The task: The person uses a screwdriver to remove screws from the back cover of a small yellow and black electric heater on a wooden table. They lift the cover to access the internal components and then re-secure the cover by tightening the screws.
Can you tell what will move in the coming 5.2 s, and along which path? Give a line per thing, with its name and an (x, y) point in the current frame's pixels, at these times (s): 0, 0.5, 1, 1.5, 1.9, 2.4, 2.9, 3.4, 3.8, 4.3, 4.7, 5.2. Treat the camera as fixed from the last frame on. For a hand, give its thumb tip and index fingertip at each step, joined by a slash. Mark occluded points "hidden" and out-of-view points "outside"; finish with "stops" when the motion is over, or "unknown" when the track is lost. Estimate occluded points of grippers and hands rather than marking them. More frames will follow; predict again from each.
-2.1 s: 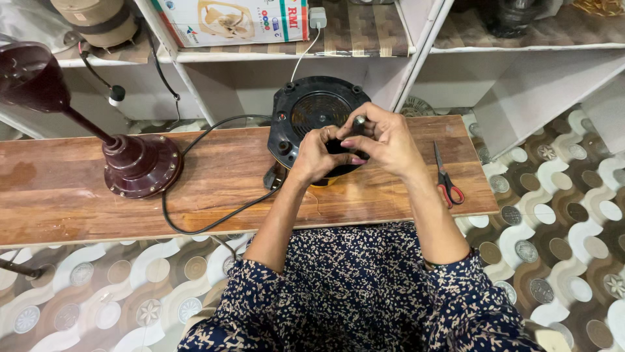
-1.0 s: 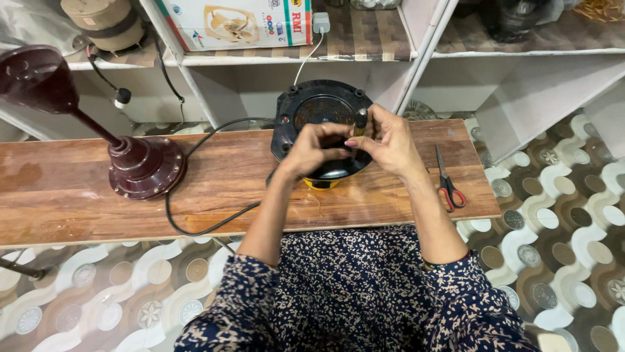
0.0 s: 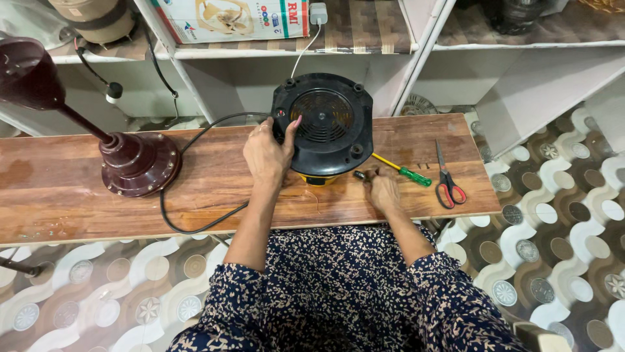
left hand: (296, 120)/(270, 119) (299, 125)/(272, 136) (298, 118)/(272, 133) (297, 116)/(269, 129) (297, 117)/(270, 133) (297, 121)/(273, 137) (306, 137)/(255, 142) (285, 127)/(254, 122) (285, 134)/(271, 126) (288, 141)/(263, 130) (278, 139)/(273, 128) (273, 124)/(274, 115)
right hand: (367, 183)/(366, 174) (361, 184)/(370, 178) (361, 183)/(369, 178) (379, 160)/(374, 162) (366, 159)/(359, 147) (371, 160)/(363, 155) (375, 163)/(367, 157) (423, 167)/(431, 168) (430, 164)/(429, 168) (427, 169)/(432, 171) (424, 167)/(436, 164) (421, 159)/(423, 155)

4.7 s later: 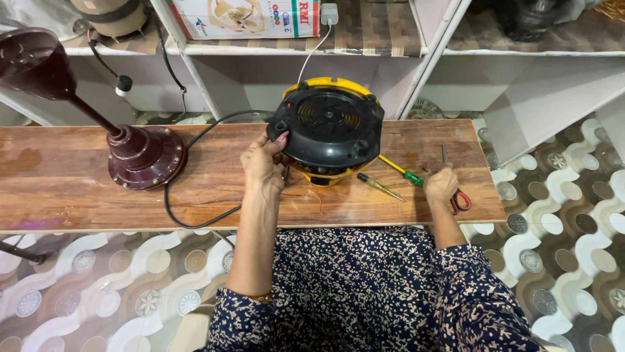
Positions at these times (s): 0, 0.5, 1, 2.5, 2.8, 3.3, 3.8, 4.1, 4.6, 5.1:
black round vented heater cover: (327, 125) (332, 113) (335, 104) (336, 111) stops
left hand: (285, 136)/(280, 125) (280, 121)/(281, 112) (281, 112)/(281, 106) (288, 122)/(278, 104) stops
right hand: (429, 171)/(442, 168) (427, 162)/(429, 159) (361, 165)/(361, 161) (352, 165)/(353, 165) (349, 168)/(350, 150) (352, 170)/(352, 165) (349, 168)/(354, 164) stops

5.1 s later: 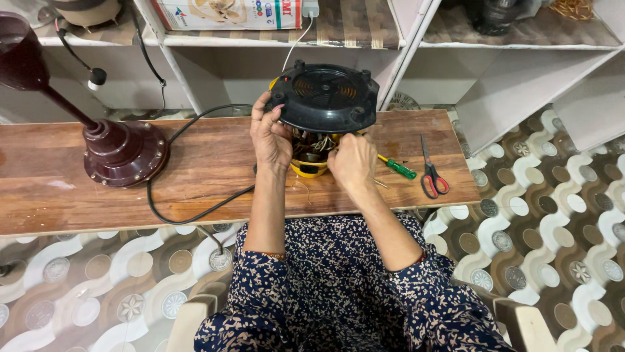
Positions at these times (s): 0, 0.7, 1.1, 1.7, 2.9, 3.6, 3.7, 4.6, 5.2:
small tester screwdriver with black cap: (380, 183) (380, 183) (380, 183) (380, 183) (380, 183) hidden hidden (383, 172) (357, 131)
left hand: (279, 111)/(267, 94) (279, 110)/(269, 94) (280, 109)/(270, 93) (279, 108)/(269, 92) (280, 111)/(270, 94) (280, 110)/(270, 94) (281, 111)/(270, 94) (288, 110)/(277, 90) (301, 109)/(277, 96)
right hand: (336, 151)/(344, 151) (335, 157)/(342, 154) (341, 151)/(347, 154) (337, 153)/(343, 153) (336, 152)/(343, 151) (334, 153)/(346, 159) (329, 150)/(342, 154) (381, 174)/(379, 144) (361, 133)/(366, 105)

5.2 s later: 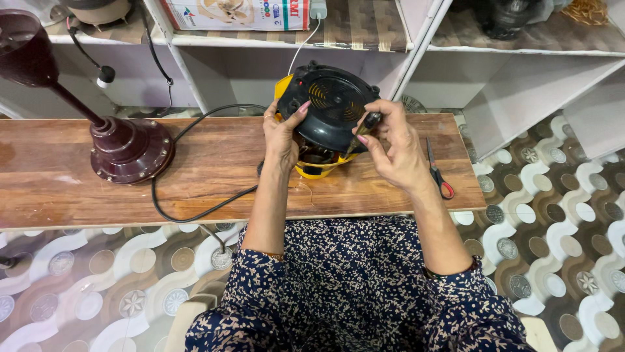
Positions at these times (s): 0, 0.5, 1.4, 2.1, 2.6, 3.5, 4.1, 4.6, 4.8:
black round vented heater cover: (329, 106) (326, 93) stops
small tester screwdriver with black cap: (360, 133) (362, 132) (358, 127) (351, 144) (353, 143) (358, 141) (356, 139) (386, 130) (412, 155)
left hand: (305, 109)/(281, 95) (287, 108)/(269, 89) (289, 107)/(274, 92) (291, 107)/(276, 92) (291, 106)/(276, 91) (288, 107)/(274, 89) (293, 110)/(283, 82) (290, 110)/(277, 84) (290, 111)/(277, 83)
right hand: (365, 135)/(371, 107) (365, 136)/(372, 114) (356, 135)/(361, 106) (361, 137)/(357, 130) (354, 139)/(361, 128) (361, 143)/(364, 131) (356, 140)/(363, 129) (385, 134)/(388, 125) (415, 154)/(418, 149)

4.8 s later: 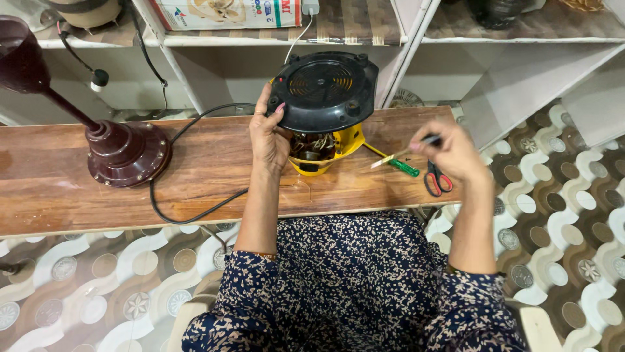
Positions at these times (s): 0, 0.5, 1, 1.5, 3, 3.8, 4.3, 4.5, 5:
black round vented heater cover: (322, 92) (321, 91) (320, 93) (321, 93) (318, 112) stops
small tester screwdriver with black cap: (407, 151) (352, 183) stops
left hand: (283, 111)/(269, 83) (283, 107)/(269, 81) (283, 110)/(269, 83) (283, 110)/(270, 82) (296, 128)/(271, 104) (302, 131)/(273, 120) (306, 133)/(263, 116) (310, 136)/(265, 118) (332, 169)/(322, 119)
right hand: (411, 149)/(414, 144) (369, 166)/(368, 162) (330, 150)/(345, 148) (338, 147)/(340, 147) (366, 107)/(375, 89) (360, 116)/(365, 99) (357, 117)/(364, 97) stops

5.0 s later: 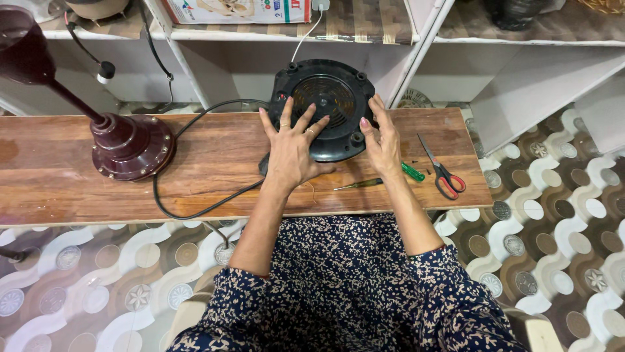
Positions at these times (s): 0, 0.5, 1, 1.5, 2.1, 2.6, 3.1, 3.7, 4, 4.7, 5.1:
small tester screwdriver with black cap: (360, 184) (360, 184) (361, 181) (426, 114) (361, 127) (362, 126) (356, 127) (349, 130) (349, 131) (356, 129) (350, 128)
left hand: (337, 170)/(329, 117) (351, 171)/(352, 115) (357, 166)/(349, 115) stops
right hand: (363, 120)/(371, 99) (375, 126)/(380, 108) (371, 187)/(368, 176) (422, 122)/(422, 110) (367, 128)/(369, 117) (362, 121)/(374, 114) (355, 121)/(366, 115) (353, 127)/(359, 117) (373, 129)/(361, 122) (364, 123)/(370, 104) (353, 124)/(364, 121)

